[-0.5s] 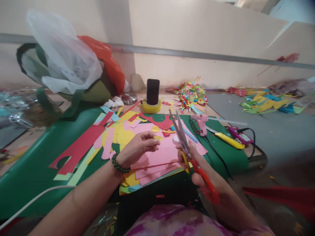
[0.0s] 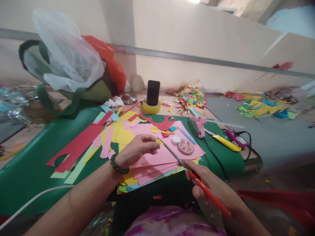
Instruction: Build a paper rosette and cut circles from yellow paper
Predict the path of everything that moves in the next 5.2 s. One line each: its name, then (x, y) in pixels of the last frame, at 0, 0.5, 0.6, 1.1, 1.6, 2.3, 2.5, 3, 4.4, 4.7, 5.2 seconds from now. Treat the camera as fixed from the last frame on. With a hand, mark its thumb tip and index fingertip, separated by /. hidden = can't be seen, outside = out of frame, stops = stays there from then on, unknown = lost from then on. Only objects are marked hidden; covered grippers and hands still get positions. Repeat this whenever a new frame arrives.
large red-handled scissors: (187, 169) (185, 169) (185, 169) (186, 168) (193, 170) (185, 154) (174, 155) (189, 163) (185, 173) stops
small yellow paper circle: (159, 142) (159, 142) (159, 142) (160, 142) (158, 142) (163, 155) (164, 158) (160, 145) (158, 140) stops
left hand: (162, 147)/(157, 146) (161, 147)/(159, 146) (162, 147)/(159, 147) (163, 146)/(159, 147) (160, 147)/(155, 147) (168, 162)/(161, 160) (169, 164)/(162, 164) (164, 147)/(156, 153) (162, 141)/(156, 146) stops
right hand: (198, 197)/(178, 174) (195, 194)/(183, 180) (195, 194)/(182, 179) (195, 193)/(179, 176) (207, 199)/(180, 169) (173, 161)/(172, 150) (162, 158)/(162, 145) (193, 185)/(176, 159) (191, 193)/(176, 178) (189, 193)/(176, 178) (188, 195)/(180, 182)

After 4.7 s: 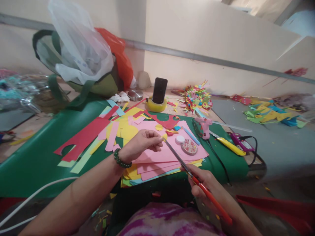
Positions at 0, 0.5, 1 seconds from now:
right hand: (194, 191)/(179, 177) (194, 193)/(183, 181) (208, 199)/(190, 185)

